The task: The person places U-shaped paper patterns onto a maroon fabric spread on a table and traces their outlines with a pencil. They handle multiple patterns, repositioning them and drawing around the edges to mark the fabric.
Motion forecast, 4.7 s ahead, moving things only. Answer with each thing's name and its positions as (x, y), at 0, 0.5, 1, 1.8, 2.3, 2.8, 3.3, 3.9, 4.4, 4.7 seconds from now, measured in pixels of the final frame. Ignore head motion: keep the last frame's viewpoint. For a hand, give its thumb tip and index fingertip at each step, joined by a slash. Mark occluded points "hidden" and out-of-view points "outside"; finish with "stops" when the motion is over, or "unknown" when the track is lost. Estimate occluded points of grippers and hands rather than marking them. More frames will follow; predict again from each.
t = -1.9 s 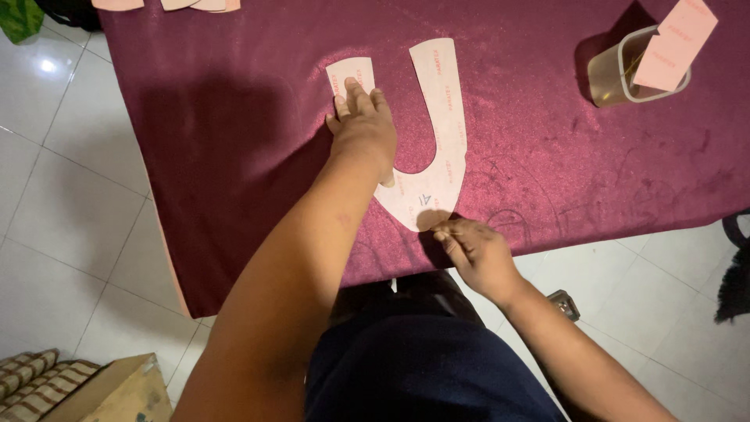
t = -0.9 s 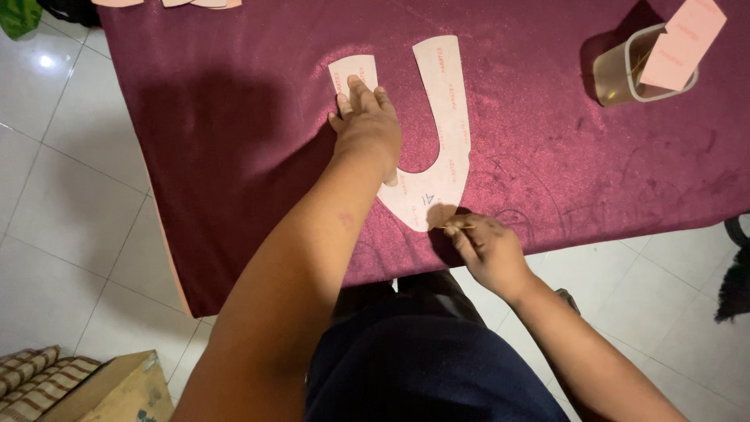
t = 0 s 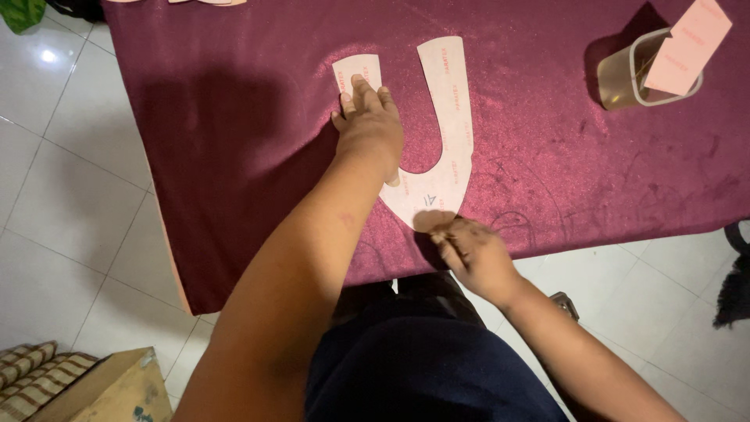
U-shaped pale pink paper pattern: (427, 185) (429, 185) (439, 176) (429, 183) stops
thin gold pencil: (443, 233) (417, 220) (395, 188) (427, 210) (445, 223) (471, 220) (468, 185) (479, 200) (466, 196) (476, 170)
left hand: (388, 180)/(381, 82) (391, 177)/(374, 97) (379, 159)/(377, 95) (384, 173)/(376, 96) (385, 176)/(378, 95) (389, 176)/(384, 98) (389, 175)/(382, 99) stops
right hand: (440, 243)/(439, 235) (421, 231)/(420, 224) (404, 207)/(403, 198) (424, 219)/(422, 211) (439, 232)/(437, 224) (465, 226)/(462, 220) (476, 192)/(471, 186) (488, 205)/(481, 203) (474, 204)/(470, 199) (480, 181)/(477, 178)

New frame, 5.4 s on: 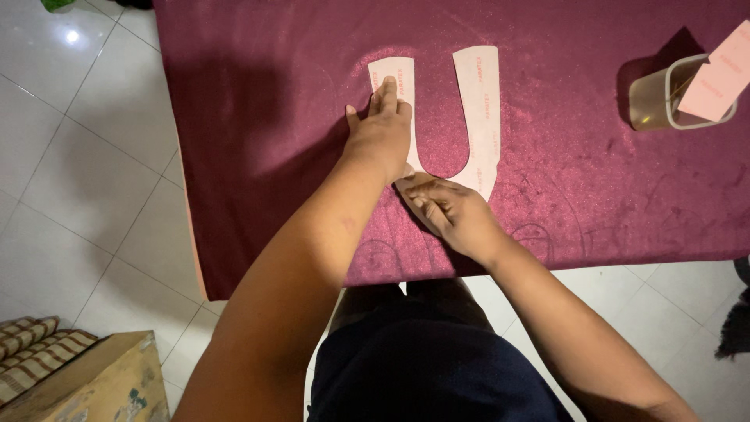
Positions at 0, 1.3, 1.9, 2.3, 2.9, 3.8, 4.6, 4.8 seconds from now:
U-shaped pale pink paper pattern: (459, 182) (448, 193) (445, 193) (444, 190) (406, 228) (451, 86) (460, 15) (459, 16)
thin gold pencil: (415, 196) (454, 238) (479, 227) (531, 155) (462, 192) (575, 145) (547, 100) (544, 103)
left hand: (406, 175)/(403, 103) (406, 179)/(402, 103) (411, 189)/(402, 103) (410, 181)/(397, 104) (348, 178)/(330, 165) (417, 149)/(429, 148) (416, 165)/(405, 130) (421, 159)/(407, 135)
right hand: (427, 204)/(419, 196) (451, 248)/(448, 239) (479, 233)/(479, 225) (520, 161)/(509, 164) (444, 211)/(435, 209) (555, 158)/(538, 144) (519, 113)/(523, 92) (518, 115)/(523, 96)

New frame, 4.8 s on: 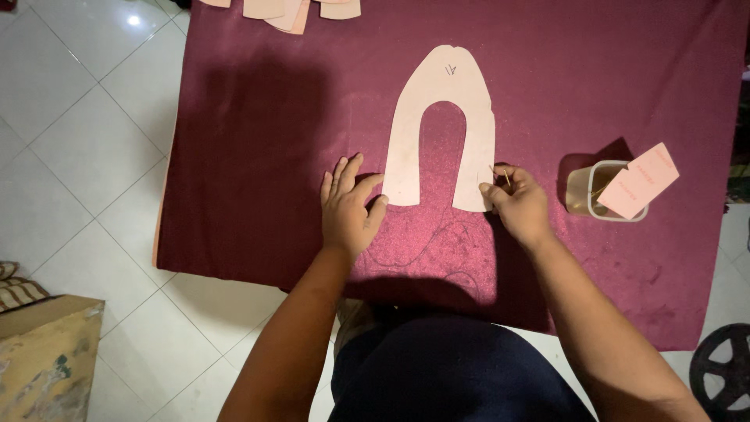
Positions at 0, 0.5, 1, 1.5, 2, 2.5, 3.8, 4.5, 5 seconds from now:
thin gold pencil: (506, 179) (513, 184) (515, 190) (514, 197) stops
left hand: (388, 198)/(382, 175) (390, 212)/(380, 178) (390, 205)/(383, 183) (388, 209)/(382, 188) (387, 211)/(381, 190) (386, 213)/(380, 192) (368, 209)/(382, 187) (383, 206)/(381, 189) (383, 206)/(380, 190)
right hand: (482, 183)/(491, 169) (489, 184)/(495, 173) (491, 194)/(498, 179) (490, 200)/(497, 183) stops

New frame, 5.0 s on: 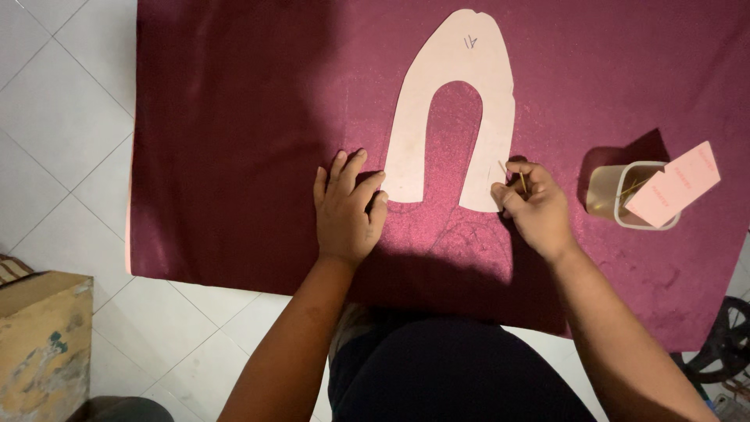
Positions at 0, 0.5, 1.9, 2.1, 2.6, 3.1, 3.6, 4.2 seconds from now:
thin gold pencil: (523, 183) (517, 182) (518, 183) (519, 184) (520, 183) (518, 185) (510, 180) (508, 113)
left hand: (383, 195)/(380, 177) (383, 196)/(379, 178) (371, 198)/(377, 180) (361, 200)/(377, 178) (362, 199)/(377, 177) (381, 197)/(375, 181) (378, 198)/(373, 183) (375, 203)/(374, 180)
right hand: (497, 189)/(507, 169) (495, 190)/(505, 170) (495, 191)/(504, 172) (496, 190)/(505, 171) (496, 190)/(504, 172) (493, 192)/(504, 173) (492, 189)/(505, 176) (480, 139)/(507, 100)

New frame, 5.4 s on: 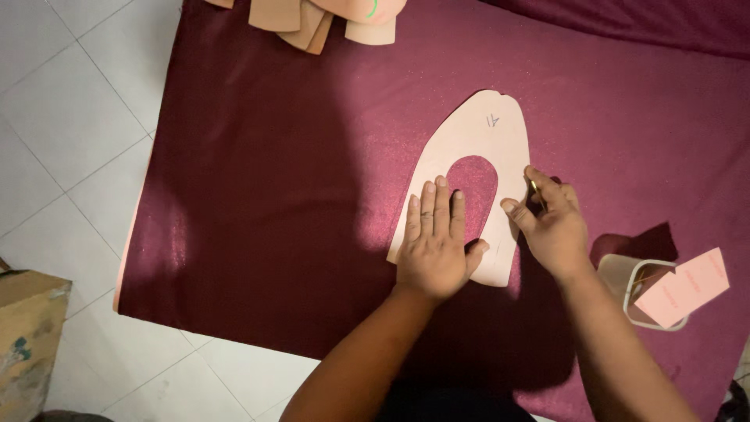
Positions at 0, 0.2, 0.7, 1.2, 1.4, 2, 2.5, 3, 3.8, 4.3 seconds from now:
thin gold pencil: (536, 190) (540, 188) (538, 183) (534, 179) (534, 176) (539, 178) (541, 180) (536, 174) (405, 233) (417, 210)
left hand: (486, 245)/(455, 191) (488, 242)/(457, 188) (487, 235)/(455, 183) (485, 232)/(451, 180) (485, 231)/(452, 178) (485, 232)/(452, 177) (481, 233)/(454, 179) (480, 224)/(457, 175) (479, 213)/(458, 172) (486, 224)/(476, 187)
right hand: (504, 206)/(529, 172) (507, 205)/(533, 169) (512, 198)/(534, 164) (508, 194)/(530, 160) (508, 192)/(529, 157) (509, 193)/(528, 164) (508, 195)/(527, 163) (513, 183)/(522, 169) (405, 234)/(402, 230) (411, 226)/(408, 221)

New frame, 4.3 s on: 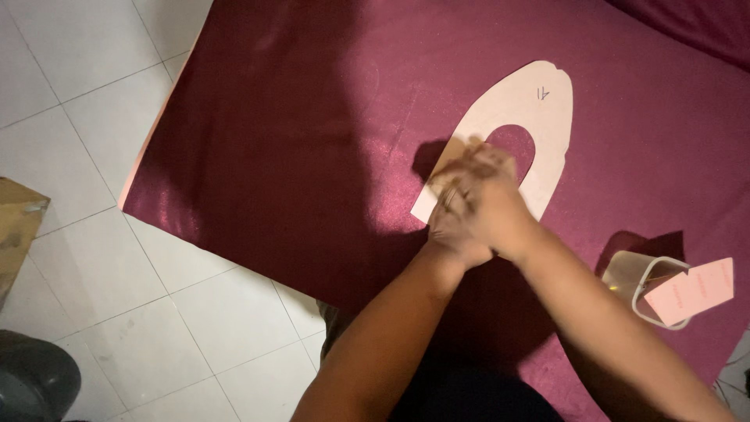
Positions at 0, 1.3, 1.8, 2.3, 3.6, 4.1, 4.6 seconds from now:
U-shaped pale pink paper pattern: (521, 115) (522, 117) (509, 118) (499, 123) (509, 128) stops
thin gold pencil: (443, 178) (455, 151) (533, 65) (516, 85) (574, 74) (568, 72) (588, 101)
left hand: (505, 208)/(501, 171) (507, 211)/(499, 169) (466, 185)/(498, 135) (482, 215)/(500, 148) (457, 188)/(526, 125) (453, 193)/(527, 123) (459, 204)/(523, 124)
right hand: (434, 193)/(431, 189) (457, 163)/(456, 156) (514, 69)/(513, 70) (513, 82)/(508, 81) (564, 70)/(563, 72) (562, 68)/(560, 69) (569, 100)/(573, 99)

